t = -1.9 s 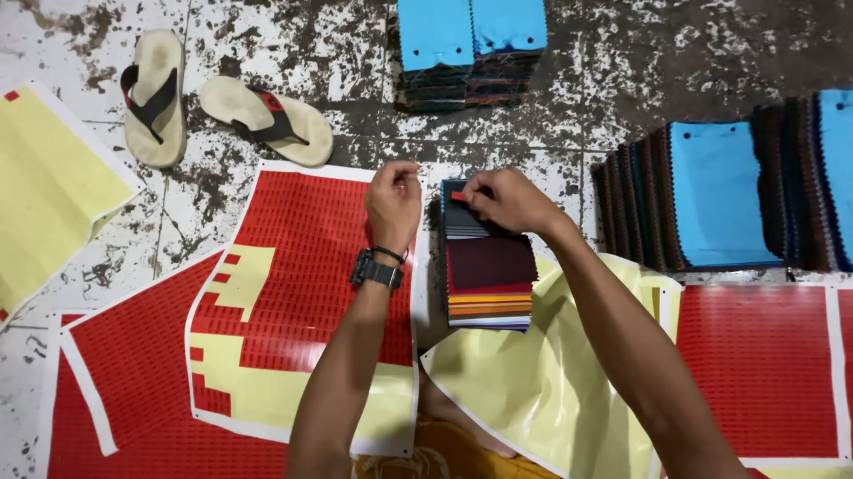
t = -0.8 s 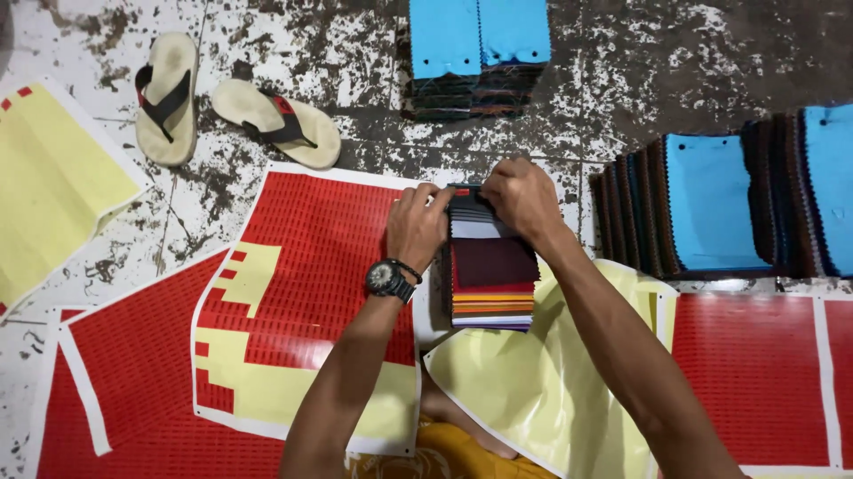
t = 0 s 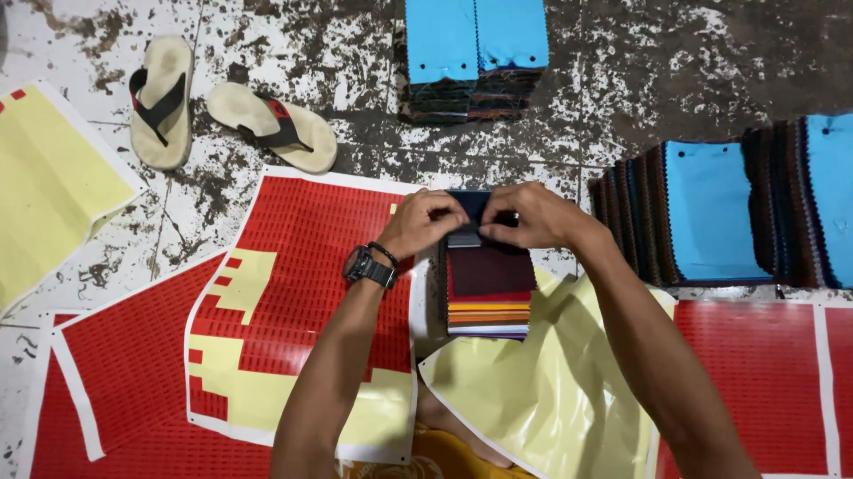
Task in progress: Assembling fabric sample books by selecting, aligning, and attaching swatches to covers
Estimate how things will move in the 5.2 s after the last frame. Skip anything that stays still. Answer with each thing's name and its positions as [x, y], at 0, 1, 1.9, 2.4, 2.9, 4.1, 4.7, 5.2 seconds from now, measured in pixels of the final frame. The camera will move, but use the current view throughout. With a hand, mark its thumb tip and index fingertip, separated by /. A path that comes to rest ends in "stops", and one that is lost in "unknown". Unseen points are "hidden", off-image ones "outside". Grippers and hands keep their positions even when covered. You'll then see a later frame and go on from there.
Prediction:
multicolored fabric swatch book: [489, 266] [492, 251] stops
left hand: [459, 220]/[462, 221] [467, 227]/[463, 226] [343, 381]/[314, 352] [339, 383]/[320, 362] [352, 386]/[338, 364] [353, 371]/[315, 341] [356, 383]/[308, 345] [339, 373]/[318, 341]
right hand: [488, 231]/[488, 229] [478, 234]/[484, 226] [369, 364]/[363, 344] [358, 376]/[367, 350] [363, 370]/[365, 368] [383, 370]/[370, 340] [362, 378]/[364, 362] [360, 361]/[367, 349]

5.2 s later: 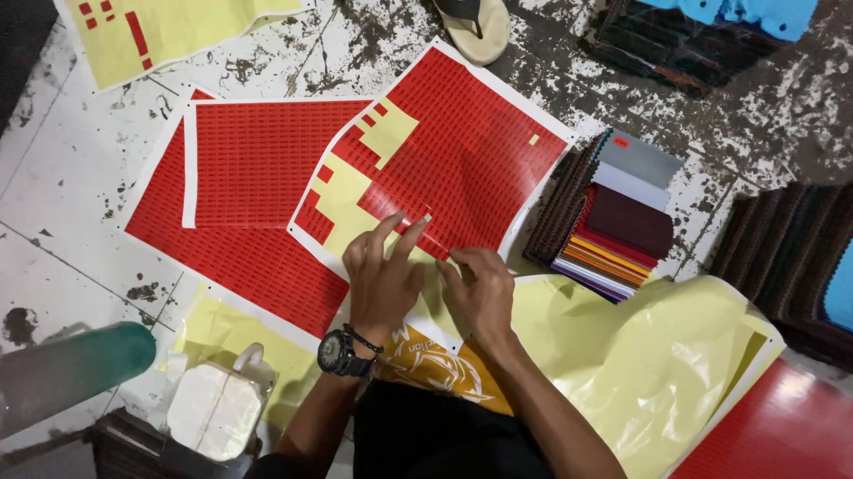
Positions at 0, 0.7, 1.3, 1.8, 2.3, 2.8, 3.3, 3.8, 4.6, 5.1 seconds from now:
multicolored fabric swatch book: [610, 218] [610, 218] [610, 218] [610, 218] [610, 218] [610, 218] [621, 237] [607, 243] stops
left hand: [420, 263]/[425, 222] [417, 260]/[418, 217] [395, 224]/[383, 198] [418, 245]/[408, 198] [416, 199]/[418, 178] [698, 197]/[701, 217] [634, 157]/[643, 140] [605, 146]/[618, 135] [613, 154]/[628, 145] [616, 156]/[628, 145]
right hand: [439, 264]/[450, 256] [433, 261]/[449, 247] [413, 287]/[422, 262] [431, 259]/[437, 254] [436, 279]/[437, 272] [700, 240]/[708, 227] [712, 185]/[734, 160] [670, 176]/[677, 143] [650, 172]/[667, 132] [656, 174]/[673, 128]

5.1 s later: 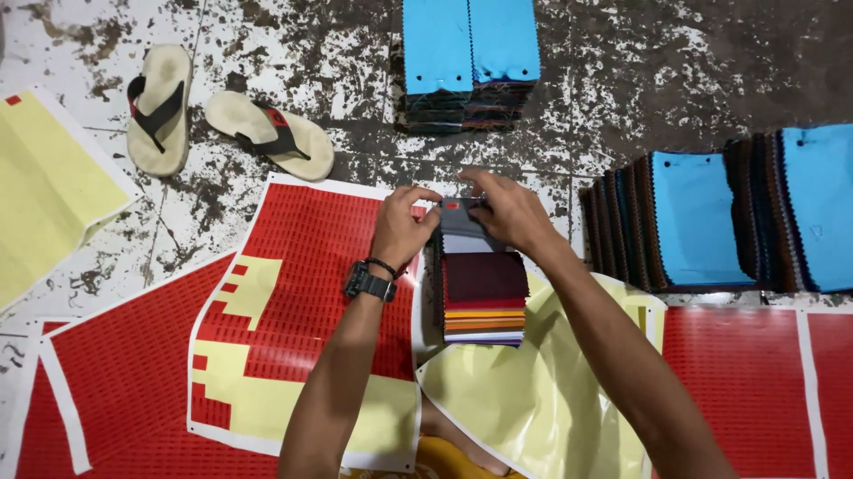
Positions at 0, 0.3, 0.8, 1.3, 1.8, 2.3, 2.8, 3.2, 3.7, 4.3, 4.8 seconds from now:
left hand: [435, 215]/[438, 203] [429, 212]/[434, 201] [436, 225]/[439, 215] [437, 217]/[441, 213] [440, 226]/[440, 220] [434, 222]/[446, 212] [448, 237]/[451, 230] [433, 213]/[434, 197] [448, 211]/[445, 206] [420, 215]/[424, 198] [436, 231]/[450, 203]
right hand: [475, 211]/[463, 176] [481, 203]/[468, 185] [476, 210]/[466, 181] [476, 235]/[464, 205] [474, 207]/[468, 193] [480, 227]/[470, 223] [465, 213]/[463, 217] [468, 213]/[467, 215] [470, 220]/[476, 199] [475, 201]/[484, 212] [461, 222]/[459, 220]

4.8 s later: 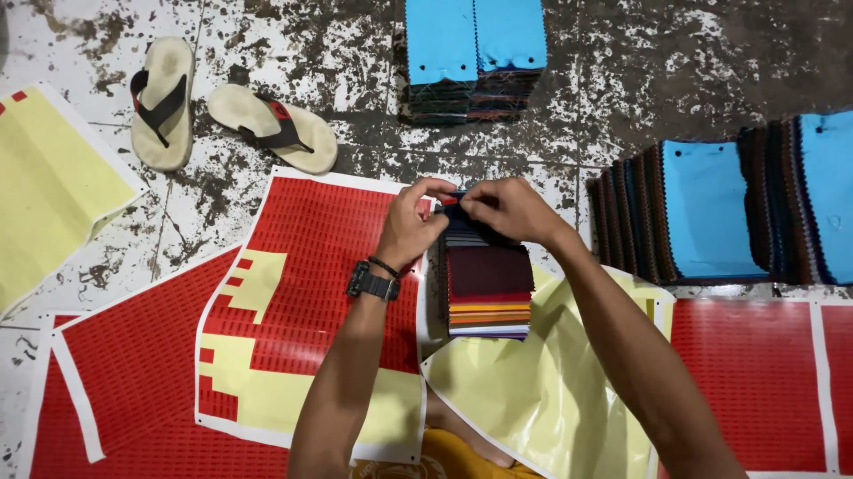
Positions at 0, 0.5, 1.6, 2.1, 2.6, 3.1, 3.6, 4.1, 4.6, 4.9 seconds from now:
small red sticker: hidden hidden [438, 191] [455, 204] [460, 200] [463, 200] hidden hidden hidden hidden
left hand: [443, 220]/[458, 191] [428, 210]/[435, 175] [414, 199]/[426, 165] [432, 198]/[449, 171] [427, 207]/[446, 198] [438, 204]/[451, 202] [423, 200]/[442, 185] [434, 192]/[444, 174] [423, 206]/[438, 201] [436, 208]/[451, 203]
right hand: [469, 211]/[467, 209] [473, 201]/[472, 206] [483, 199]/[486, 207] [469, 207]/[467, 210] [471, 203]/[470, 210] [485, 198]/[485, 193] [484, 198]/[486, 205] [469, 208]/[463, 211] stops

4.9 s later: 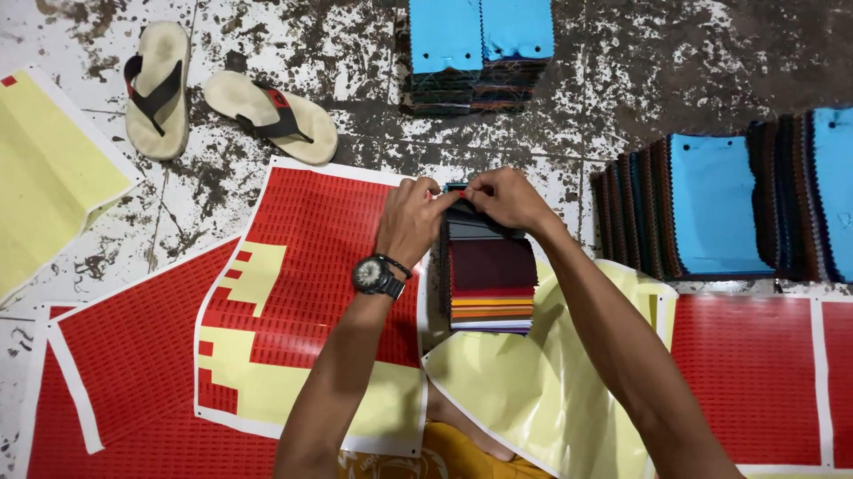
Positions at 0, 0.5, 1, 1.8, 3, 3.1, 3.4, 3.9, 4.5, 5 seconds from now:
small red sticker: hidden [393, 217] [401, 217] hidden [455, 214] [454, 214] [464, 191] stops
left hand: [436, 201]/[451, 196] [402, 180]/[414, 167] [413, 179]/[426, 171] [446, 208]/[457, 197] [456, 158]/[466, 158] [455, 160]/[463, 159] [421, 168]/[423, 158] [430, 204]/[445, 199] [444, 197]/[450, 189] [438, 200]/[454, 198]
right hand: [470, 198]/[468, 201] [481, 193]/[482, 188] [485, 189]/[492, 197] [482, 214]/[483, 202] [470, 219]/[467, 220] [469, 220]/[466, 222] [477, 199]/[473, 197] [472, 202]/[473, 205] [471, 204]/[472, 207] [484, 199]/[484, 184]

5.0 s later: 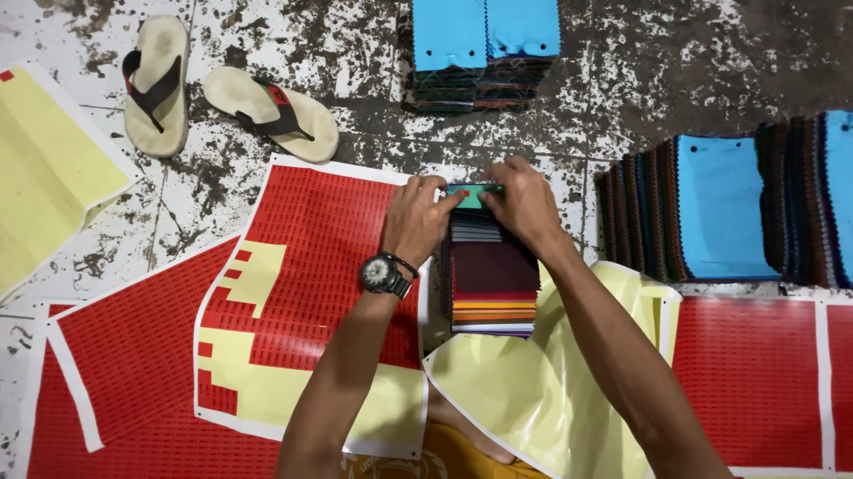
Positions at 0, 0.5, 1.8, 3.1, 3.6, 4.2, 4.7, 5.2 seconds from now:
left hand: [441, 198]/[458, 196] [440, 217]/[456, 212] [449, 215]/[449, 194] [445, 212]/[446, 189] [450, 215]/[447, 192] [443, 220]/[447, 190] [446, 217]/[448, 190] [449, 211]/[447, 191]
right hand: [488, 197]/[488, 182] [489, 197]/[486, 186] [487, 193]/[474, 181] [478, 225]/[475, 208] [480, 211]/[471, 197] [478, 216]/[479, 195] [481, 197]/[485, 202] [478, 203]/[486, 205]

